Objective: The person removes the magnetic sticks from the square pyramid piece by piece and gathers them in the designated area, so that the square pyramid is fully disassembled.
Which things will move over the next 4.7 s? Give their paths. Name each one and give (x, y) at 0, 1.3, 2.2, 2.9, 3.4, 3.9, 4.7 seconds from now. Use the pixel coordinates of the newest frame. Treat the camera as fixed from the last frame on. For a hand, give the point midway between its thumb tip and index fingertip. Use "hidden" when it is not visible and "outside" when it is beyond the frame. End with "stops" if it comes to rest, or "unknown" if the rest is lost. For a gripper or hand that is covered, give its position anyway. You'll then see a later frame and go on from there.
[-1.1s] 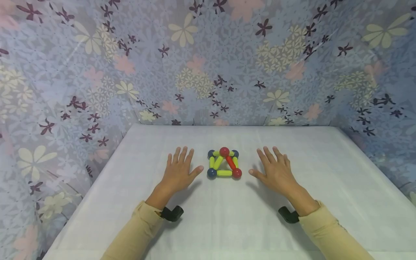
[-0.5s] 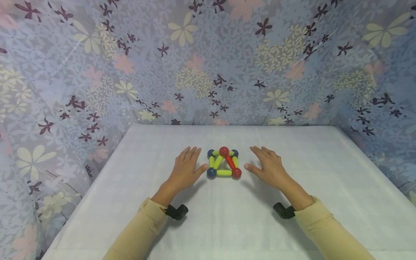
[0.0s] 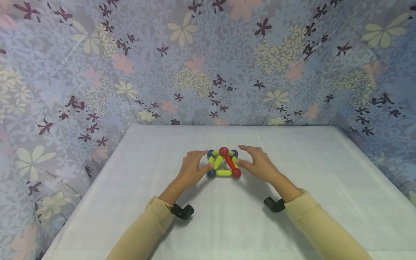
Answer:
magnetic stick-and-ball pyramid frame: (224, 165) (224, 165) (229, 174) (229, 173) (229, 174) (229, 175) (227, 177)
red magnetic ball: (224, 152) (224, 151) (229, 159) stops
yellow-green magnetic stick: (216, 153) (216, 153) (221, 160) (221, 160) (221, 161) (221, 163) (219, 164)
left hand: (216, 157) (224, 160) (229, 169) (225, 171) (223, 173) (223, 172) (227, 164)
right hand: (243, 154) (228, 151) (233, 159) stops

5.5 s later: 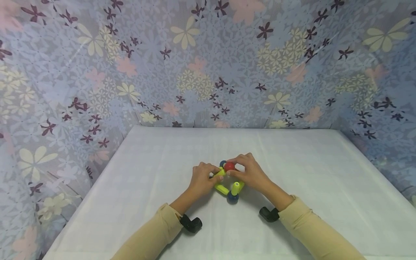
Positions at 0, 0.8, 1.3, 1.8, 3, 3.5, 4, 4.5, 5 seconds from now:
red magnetic ball: (229, 167) (229, 167) (229, 160) (229, 155) (229, 156) (228, 157) (232, 156) (240, 155) (252, 157)
yellow-green magnetic stick: hidden hidden (222, 165) (222, 163) (222, 164) (221, 166) (213, 164) (207, 164) (206, 163)
yellow-green magnetic stick: (220, 174) (209, 173) (212, 179) (216, 183) (215, 185) (215, 187) (213, 188) stops
left hand: (227, 174) (215, 173) (218, 179) (222, 183) (229, 163) (228, 165) (219, 164) (213, 164) (212, 164)
right hand: (231, 167) (231, 168) (233, 160) (233, 154) (232, 157) (230, 158) (234, 156) (242, 155) (255, 156)

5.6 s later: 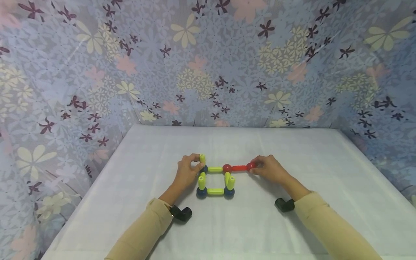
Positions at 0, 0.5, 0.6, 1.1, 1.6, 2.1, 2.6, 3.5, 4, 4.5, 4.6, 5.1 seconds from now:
magnetic stick-and-ball pyramid frame: (216, 181) (204, 181) (203, 181) (202, 183) (201, 183) (200, 184) stops
red magnetic ball: (252, 167) (243, 171) (242, 171) (239, 172) (238, 172) (238, 172) (238, 173) (251, 165) (249, 146) (249, 146) (249, 146) (255, 146)
yellow-green magnetic stick: (202, 160) (193, 159) (192, 160) (187, 160) stops
yellow-green magnetic stick: (202, 183) (187, 182) (186, 182) (180, 182) stops
left hand: (209, 160) (199, 155) (199, 149) (231, 147) (230, 166) (230, 172) (231, 173) (228, 171) (228, 171) (228, 170) (227, 167) (209, 151)
right hand: (255, 168) (247, 172) (246, 173) (243, 174) (242, 174) (242, 174) (243, 174) (256, 165) (255, 146) (256, 143) (258, 142) (238, 155)

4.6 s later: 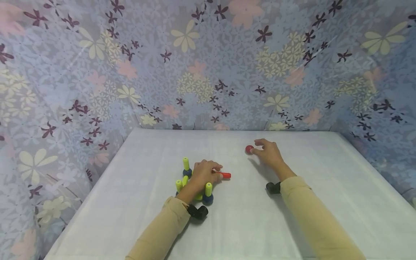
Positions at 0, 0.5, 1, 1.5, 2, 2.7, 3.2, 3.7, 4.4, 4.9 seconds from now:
magnetic stick-and-ball pyramid frame: (197, 186) (197, 186) (197, 186) (200, 186) (227, 191) (230, 192) (238, 194) stops
yellow-green magnetic stick: (186, 164) (186, 164) (186, 163) (189, 164) (214, 168) (219, 169) (213, 177) (213, 179) (213, 179) (197, 166)
yellow-green magnetic stick: (179, 186) (179, 186) (179, 186) (183, 188) (213, 193) (216, 193) (224, 196) stops
left hand: (227, 170) (209, 154) (194, 160) (196, 162) (220, 166) (227, 168) (218, 176) (218, 178) (216, 177) (203, 164)
right hand: (257, 145) (238, 158) (211, 170) (211, 175) (235, 179) (238, 179) (245, 181) (237, 177) (229, 178) (229, 178)

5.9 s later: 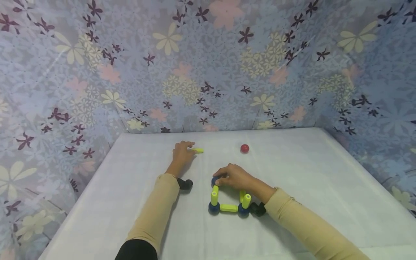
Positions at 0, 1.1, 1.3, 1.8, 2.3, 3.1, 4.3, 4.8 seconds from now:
yellow-green magnetic stick: (214, 198) (214, 197) (211, 195) (203, 181) (208, 171) (207, 173) (206, 182) (205, 183)
left hand: (202, 147) (222, 198) (219, 195) (210, 180) (215, 170) (214, 172) (213, 182) (212, 183)
right hand: (220, 179) (219, 179) (220, 179) (229, 178) (237, 179) (228, 181) (222, 181) (221, 183)

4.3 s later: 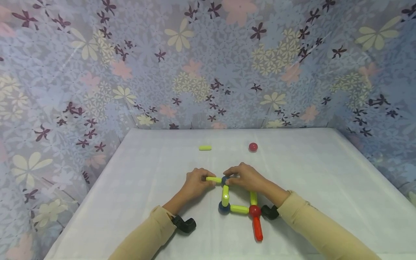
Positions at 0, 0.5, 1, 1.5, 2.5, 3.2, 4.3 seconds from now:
magnetic stick-and-ball pyramid frame: (239, 197) (238, 198) (239, 199) (239, 199) (239, 198) (238, 197) (230, 194)
yellow-green magnetic stick: (213, 179) (212, 180) (200, 168) (205, 153) stops
left hand: (221, 180) (219, 181) (207, 167) (211, 153) (227, 197) (229, 193) (222, 172)

